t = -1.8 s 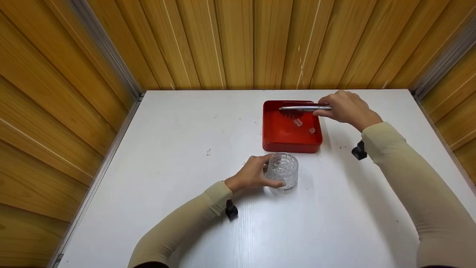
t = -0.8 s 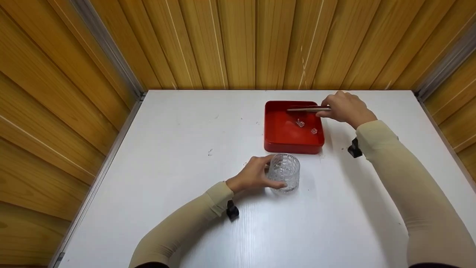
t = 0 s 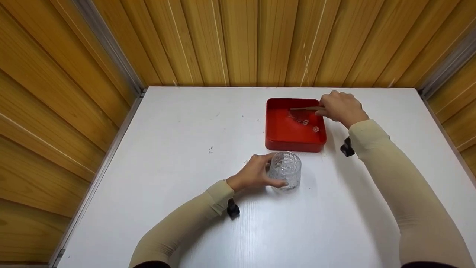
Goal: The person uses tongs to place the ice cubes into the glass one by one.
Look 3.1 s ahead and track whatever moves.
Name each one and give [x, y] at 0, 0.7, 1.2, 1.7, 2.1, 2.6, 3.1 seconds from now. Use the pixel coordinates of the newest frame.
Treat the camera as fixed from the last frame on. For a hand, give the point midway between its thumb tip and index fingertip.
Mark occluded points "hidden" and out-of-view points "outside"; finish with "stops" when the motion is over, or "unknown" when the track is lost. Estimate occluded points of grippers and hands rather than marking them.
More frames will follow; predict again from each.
metal tongs: [311, 109] [311, 109] [312, 109] [314, 104] [313, 104] [313, 111] [315, 118]
right hand: [323, 117] [323, 117] [325, 117] [328, 113] [328, 114] [331, 121] [333, 129]

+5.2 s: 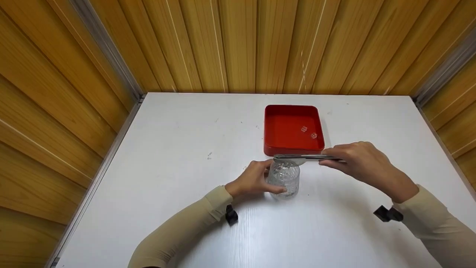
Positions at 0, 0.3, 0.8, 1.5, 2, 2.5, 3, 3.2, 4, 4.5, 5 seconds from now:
metal tongs: [309, 157] [309, 159] [308, 159] [312, 151] [313, 131] [315, 121] [313, 124] [314, 126] stops
right hand: [326, 164] [326, 166] [325, 166] [326, 158] [328, 136] [331, 131] [328, 133] [327, 134] [331, 138] [328, 139] [332, 141]

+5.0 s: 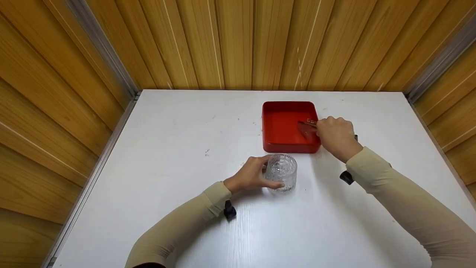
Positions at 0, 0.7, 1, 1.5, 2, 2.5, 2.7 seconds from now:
metal tongs: [310, 125] [312, 127] [313, 127] [315, 124] [317, 119] stops
small clear ice cube: [307, 133] [306, 133] [306, 133] [300, 129] [296, 124] [292, 122] [291, 121]
right hand: [328, 136] [332, 137] [333, 136] [329, 134] [333, 130] [332, 125] [333, 125]

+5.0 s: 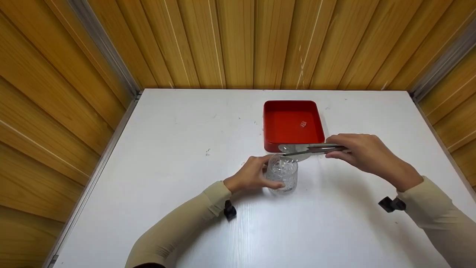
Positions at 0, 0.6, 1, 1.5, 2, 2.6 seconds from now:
metal tongs: [315, 149] [315, 146] [314, 147] [314, 146] [316, 140] [321, 119]
right hand: [331, 157] [330, 154] [328, 154] [327, 154] [332, 148] [335, 127]

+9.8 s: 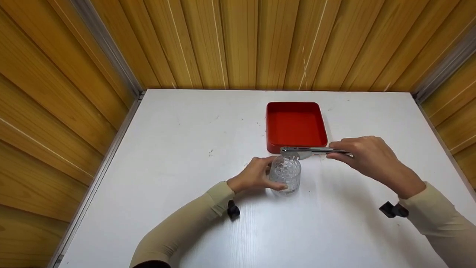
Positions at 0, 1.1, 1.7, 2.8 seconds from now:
metal tongs: [317, 150] [315, 156] [317, 145] [351, 111]
right hand: [333, 157] [328, 162] [332, 151] [362, 122]

